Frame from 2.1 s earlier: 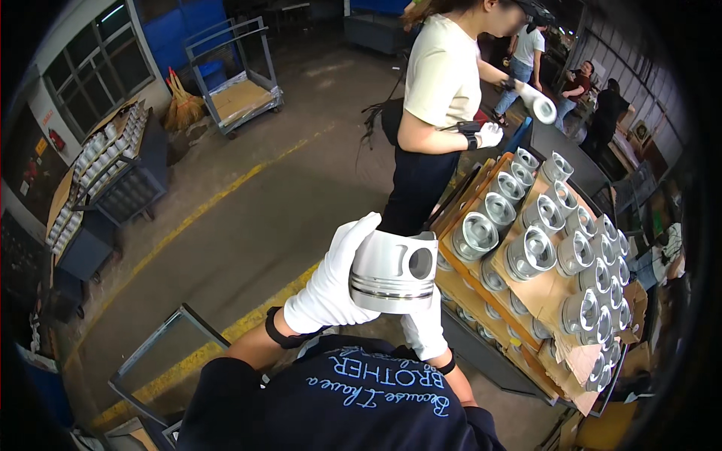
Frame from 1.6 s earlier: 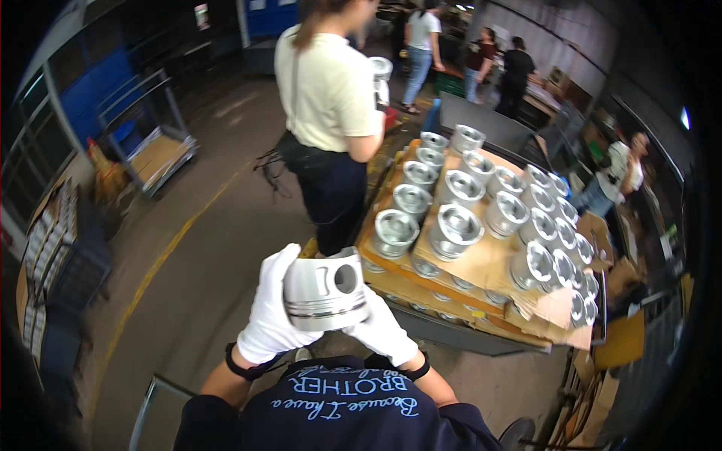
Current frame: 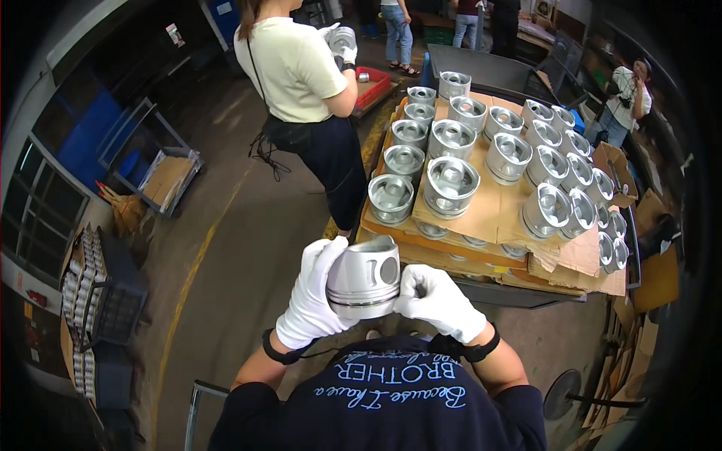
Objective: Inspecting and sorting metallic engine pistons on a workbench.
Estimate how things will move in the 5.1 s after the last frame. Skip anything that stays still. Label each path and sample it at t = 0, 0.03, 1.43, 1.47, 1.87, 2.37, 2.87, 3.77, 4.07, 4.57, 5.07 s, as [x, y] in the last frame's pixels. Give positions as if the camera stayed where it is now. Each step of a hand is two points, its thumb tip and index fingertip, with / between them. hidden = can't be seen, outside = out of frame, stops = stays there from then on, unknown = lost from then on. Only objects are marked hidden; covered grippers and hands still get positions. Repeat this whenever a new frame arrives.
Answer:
silver engine piston: [363, 278] [364, 280] [510, 251] [508, 249] [498, 229] [475, 240] [502, 292] [476, 219] [453, 239] [430, 246] [473, 281]
black marker pen: hidden hidden hidden hidden hidden hidden hidden [573, 256] [521, 297] [514, 305] [570, 250]
left hand: [373, 307]/[342, 242] [371, 307]/[340, 241] [519, 275]/[477, 236] [516, 272]/[476, 234] [520, 252]/[442, 194] [486, 251]/[428, 222] [520, 296]/[450, 303] [475, 232]/[488, 184] [436, 254]/[468, 208] [405, 280]/[430, 218] [470, 287]/[440, 289]
right hand: [394, 308]/[412, 305] [397, 307]/[413, 305] [588, 215]/[579, 206] [587, 215]/[578, 205] [615, 234]/[610, 224] [637, 178]/[634, 175] [601, 185]/[602, 183] [579, 286]/[580, 276] [512, 319]/[515, 306] [505, 323]/[505, 322] [577, 239]/[553, 236]

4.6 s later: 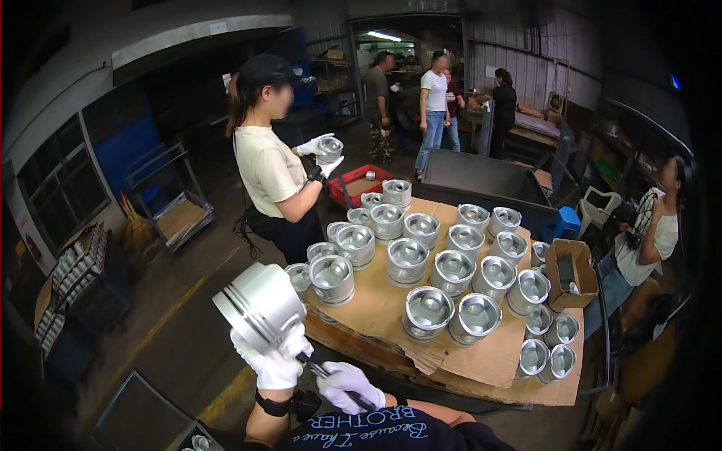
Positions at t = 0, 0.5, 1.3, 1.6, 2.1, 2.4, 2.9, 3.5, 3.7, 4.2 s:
silver engine piston: [259, 308] [263, 334] [269, 346] [266, 346] [256, 341] [235, 312] [251, 313] [296, 312] [288, 324] [249, 347]
black marker pen: [335, 383] [405, 351] [346, 386] [351, 382] [361, 379] [346, 377] [331, 367] [477, 348] [589, 299] [585, 297]
left hand: [228, 317]/[272, 292] [277, 345]/[218, 316] [279, 358]/[230, 334] [251, 351]/[232, 335] [229, 344]/[220, 323] [225, 331]/[242, 311] [238, 333]/[261, 314] [278, 331]/[277, 310] [271, 339]/[275, 318] [256, 359]/[247, 345]
right hand: [327, 397]/[329, 397] [410, 341]/[392, 335] [326, 392]/[320, 376] [332, 387]/[327, 373] [337, 386]/[333, 372] [320, 374]/[316, 363] [313, 358]/[308, 356] [454, 329]/[454, 329] [583, 287]/[584, 286] [599, 283]/[596, 286]

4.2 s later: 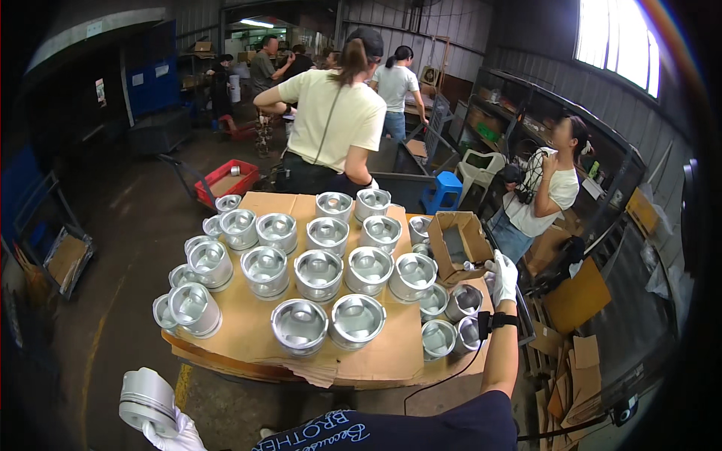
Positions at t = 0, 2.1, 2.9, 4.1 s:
silver engine piston: [149, 403] [52, 252] [67, 199] [62, 208]
push cart with red crate: [226, 185] [226, 185] [221, 188] [202, 215]
left hand: [160, 412]/[146, 401] [47, 265]/[56, 259] [75, 221]/[66, 213] [64, 221]/[64, 222]
right hand: [497, 251]/[493, 253] [142, 335]/[151, 335] [179, 176]/[187, 170] [149, 218]/[158, 217]

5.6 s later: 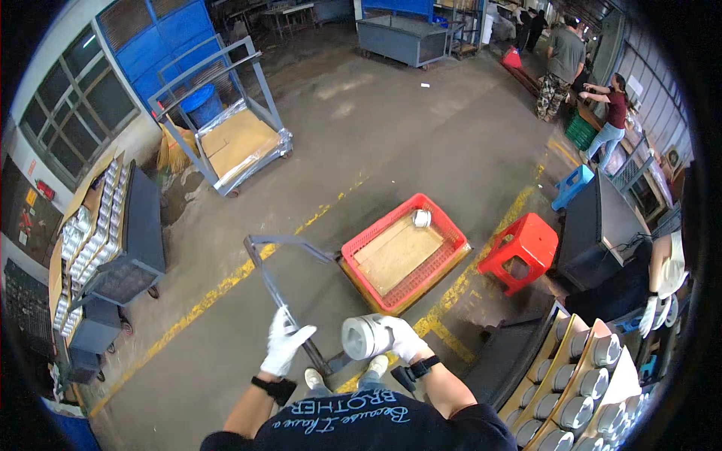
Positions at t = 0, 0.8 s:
silver engine piston: [367, 337] [382, 257]
push cart with red crate: [403, 255] [346, 305]
left hand: [314, 331]/[292, 305] [293, 366]/[295, 370]
right hand: [376, 327]/[367, 322] [386, 367]/[389, 365]

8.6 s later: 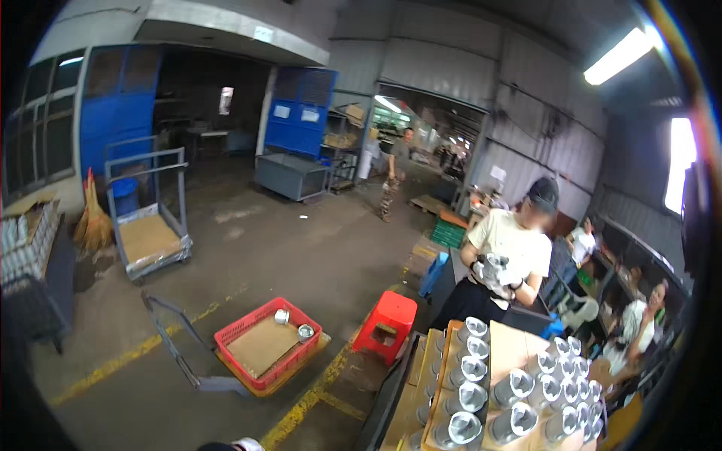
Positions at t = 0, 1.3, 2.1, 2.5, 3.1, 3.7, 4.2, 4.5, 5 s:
silver engine piston: [563, 424] [542, 420] outside outside outside outside outside outside outside
right hand: [454, 449]/[457, 448] [547, 429]/[555, 422] [536, 449]/outside outside [493, 450]/outside outside outside outside unknown

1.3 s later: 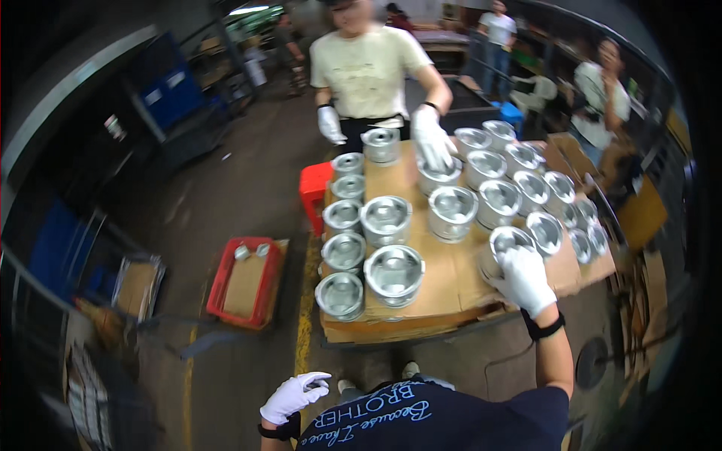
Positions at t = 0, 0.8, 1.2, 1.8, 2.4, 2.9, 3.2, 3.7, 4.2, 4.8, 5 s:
silver engine piston: [508, 253] [407, 353] [357, 388] [380, 374] [336, 392] [296, 394] [297, 411] [303, 420] [319, 419] [324, 403] [346, 383]
left hand: [325, 391]/[329, 376] [365, 440]/[351, 406] outside/[321, 409] [414, 423]/[351, 419] [346, 448]/[307, 435] [243, 431]/[283, 411] [241, 434]/[258, 397] [297, 428]/[274, 400] [313, 413]/[313, 393] [347, 414]/[358, 402] [393, 386]/[395, 380]
right hand: [496, 279]/[504, 267] [432, 338]/[387, 351] [383, 424]/[354, 403] [364, 339]/[351, 366] [317, 354]/[297, 387] [293, 362]/[275, 386] [301, 431]/[266, 400] outside/[289, 435] outside/[315, 416] [576, 263]/[585, 234] [610, 194]/[618, 186]

